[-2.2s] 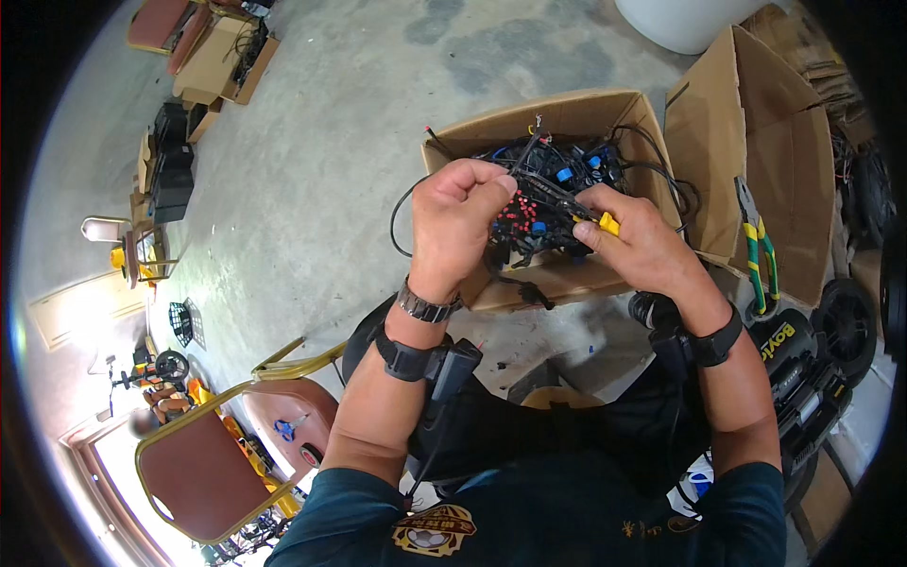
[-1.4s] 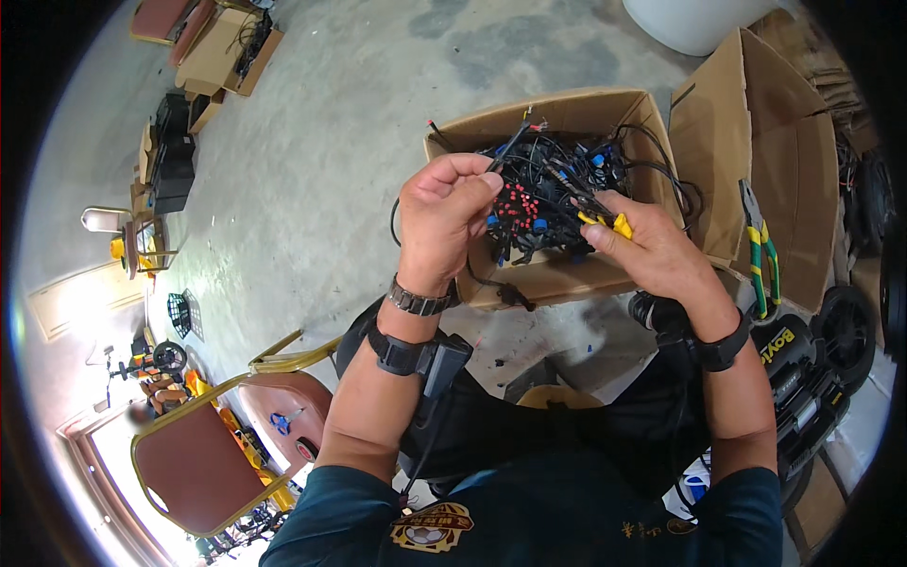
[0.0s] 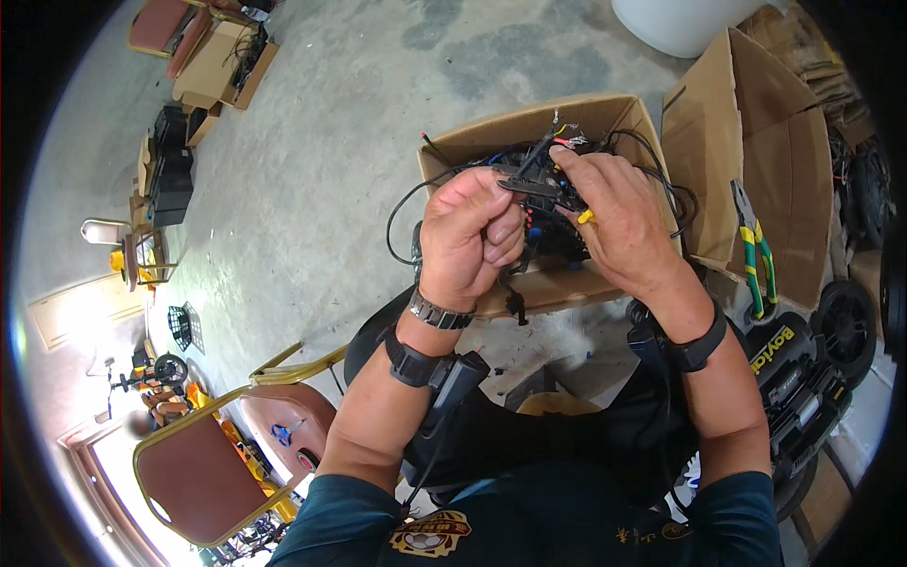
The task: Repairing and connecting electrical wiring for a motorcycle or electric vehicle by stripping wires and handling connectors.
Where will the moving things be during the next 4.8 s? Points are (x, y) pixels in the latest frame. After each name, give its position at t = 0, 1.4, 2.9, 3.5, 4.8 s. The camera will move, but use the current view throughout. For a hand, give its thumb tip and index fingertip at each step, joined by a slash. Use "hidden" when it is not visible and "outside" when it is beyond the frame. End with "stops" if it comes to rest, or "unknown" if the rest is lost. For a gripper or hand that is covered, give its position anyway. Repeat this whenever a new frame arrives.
yellow-handled wire stripper: (561, 200) (577, 238) (576, 252) (602, 268) (568, 257)
short black cable with connector: (503, 220) (530, 227) (540, 219) (548, 219) (517, 209)
left hand: (496, 189)/(506, 191) (531, 212)/(535, 209) (538, 219)/(527, 226) (537, 222)/(540, 210) (507, 193)/(514, 175)
right hand: (582, 208)/(563, 152) (551, 283)/(548, 221) (557, 260)/(561, 230) (574, 219)/(572, 259) (529, 238)/(536, 247)

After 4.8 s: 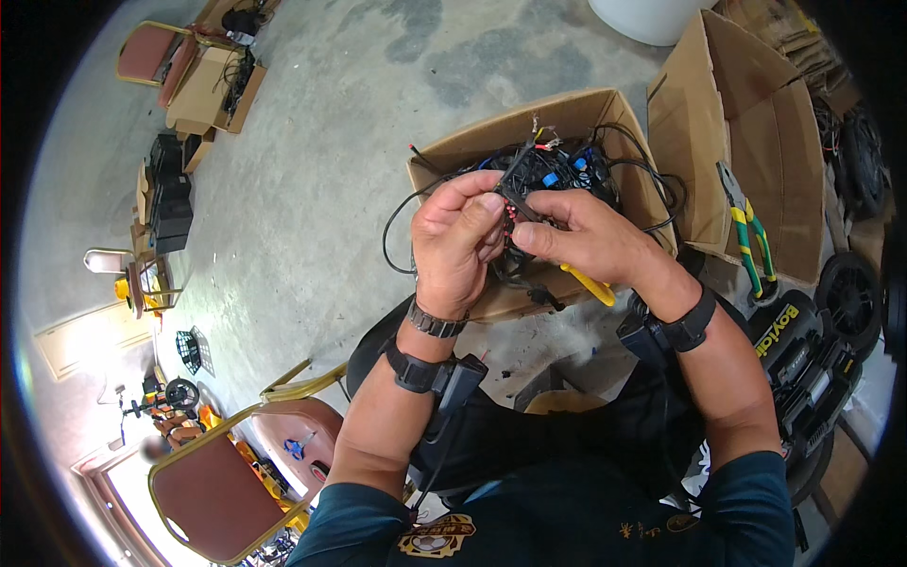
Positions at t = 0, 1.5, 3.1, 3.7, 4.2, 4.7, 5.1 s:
yellow-handled wire stripper: (556, 252) (549, 207) (556, 188) (559, 191) (562, 191) (566, 192) (567, 185)
short black cable with connector: (502, 210) (488, 200) (496, 220) (486, 230) (488, 232) (484, 231) (489, 218)
left hand: (490, 196)/(496, 178) (498, 188)/(496, 168) (485, 175)/(497, 180) (484, 176)/(499, 186) (489, 178)/(504, 187) (487, 180)/(501, 189) (479, 180)/(506, 178)
right hand: (514, 237)/(524, 246) (548, 221)/(535, 191) (562, 198)/(548, 153) (562, 200)/(548, 161) unknown

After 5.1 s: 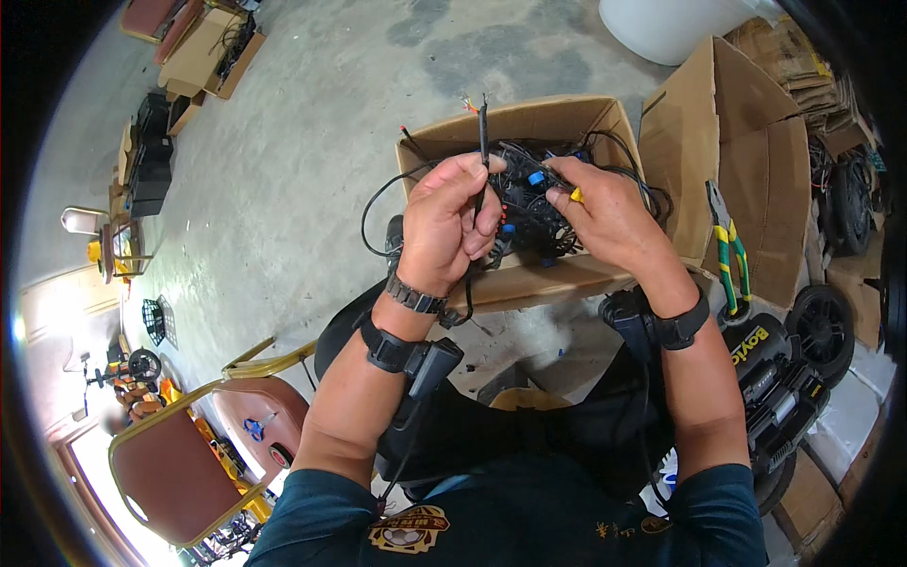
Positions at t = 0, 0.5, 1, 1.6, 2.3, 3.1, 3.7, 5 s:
yellow-handled wire stripper: (560, 183) (558, 189) (558, 192) (582, 172) (644, 268) (622, 288) stops
short black cable with connector: (478, 206) (476, 211) (475, 211) (454, 207) (461, 197) (467, 208) (473, 200) (548, 324)
left hand: (472, 167)/(499, 168) (474, 164)/(498, 163) (470, 162)/(487, 169) (450, 172)/(464, 174) (462, 175)/(476, 181) (467, 201)/(478, 206) (471, 202)/(478, 207) (533, 327)/(528, 326)
right hand: (556, 193)/(553, 169) (557, 199)/(544, 165) (555, 204)/(546, 170) (564, 187)/(559, 165) (647, 247)/(646, 245) (629, 269)/(633, 256) (652, 274)/(660, 260) (573, 338)/(575, 333)

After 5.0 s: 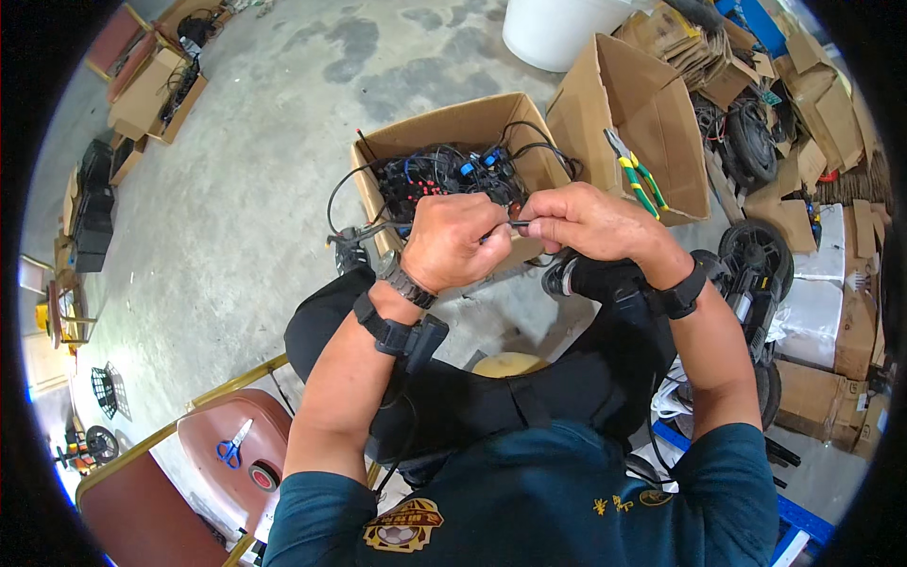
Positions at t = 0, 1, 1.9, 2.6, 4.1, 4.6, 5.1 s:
short black cable with connector: (513, 224) (537, 259) (620, 315) hidden (553, 351) (586, 418) (587, 450)
left hand: (502, 228)/(498, 228) (511, 259)/(508, 259) (601, 334)/(587, 324) (572, 304)/(556, 299) (561, 370)/(551, 360) (577, 428)/(567, 424) (578, 469)/(569, 458)
right hand: (536, 228)/(535, 233) (567, 259)/(574, 253) (647, 313)/(623, 306) (590, 287)/(607, 288) (580, 352)/(595, 336) (607, 425)/(622, 403) (617, 457)/(639, 435)

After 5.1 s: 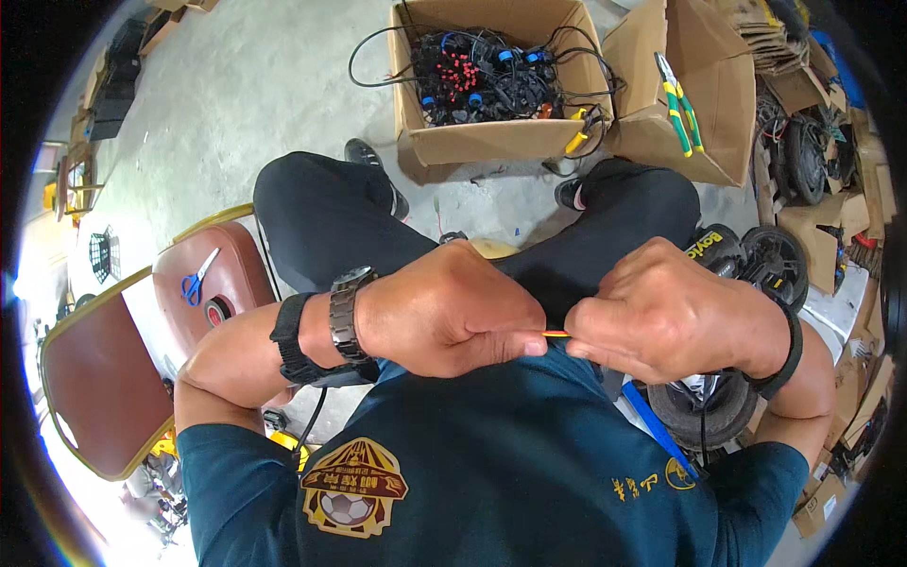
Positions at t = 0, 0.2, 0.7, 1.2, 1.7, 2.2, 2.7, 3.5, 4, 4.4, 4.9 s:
short black cable with connector: (553, 335) (549, 311) (533, 237) (532, 257) (530, 322) (547, 262) (465, 166) (476, 147) (475, 140) (467, 145) (492, 142)
left hand: (535, 356)/(528, 339) (527, 333)/(528, 316) (524, 255)/(540, 238) (533, 277)/(531, 268) (520, 340)/(517, 330) (531, 276)/(525, 267) (468, 128)/(482, 115) (417, 84)/(454, 69) (415, 72)/(452, 77) (423, 73)/(437, 79) (456, 80)/(470, 88)
right hand: (586, 357)/(619, 338) (580, 327)/(608, 309) (589, 251)/(581, 230) (552, 273)/(572, 263) (578, 338)/(594, 322) (581, 259)/(574, 280) (491, 177)/(474, 149) (498, 171)/(470, 180) (498, 153)/(460, 169) (473, 161)/(465, 152) (497, 159)/(484, 150)

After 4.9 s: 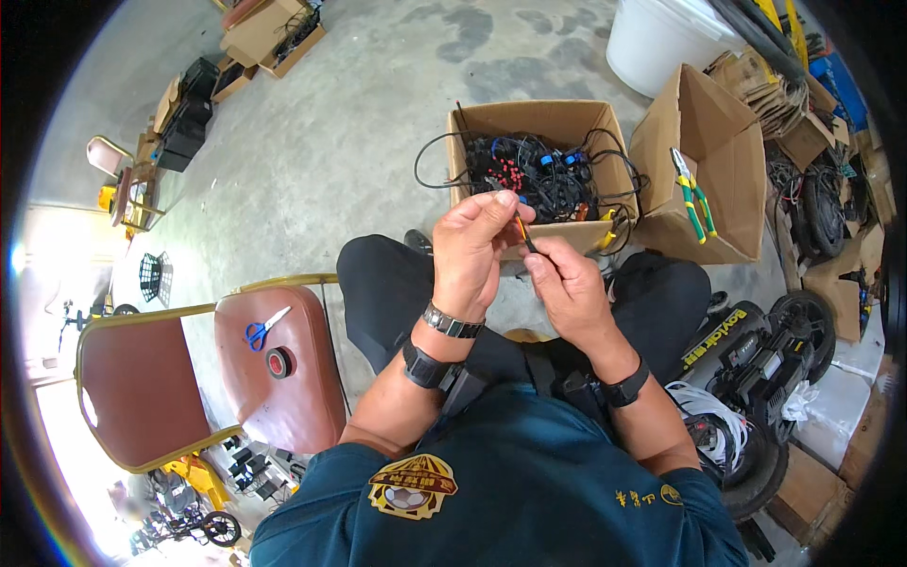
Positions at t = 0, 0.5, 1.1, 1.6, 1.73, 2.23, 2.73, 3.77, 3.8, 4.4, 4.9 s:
short black cable with connector: (531, 247) (516, 246) (511, 274) (525, 256) (528, 252) (501, 260) (518, 277) (537, 266) (538, 266) (551, 262) (554, 270)
left hand: (505, 197)/(515, 203) (484, 184)/(503, 200) (466, 207)/(499, 229) (511, 211)/(524, 226) (515, 218)/(528, 232) (500, 225)/(515, 227) (528, 247)/(539, 242) (538, 266)/(540, 273) (539, 268)/(540, 274) (543, 269)/(542, 274) (545, 278)/(543, 281)
right hand: (535, 260)/(525, 253) (521, 257)/(521, 246) (526, 284)/(512, 304) (525, 265)/(519, 263) (529, 263)/(520, 262) (525, 277)/(519, 265) (563, 256)/(550, 248) (572, 256)/(564, 251) (575, 257)/(569, 254) (572, 263)/(585, 261) (585, 270)/(582, 260)

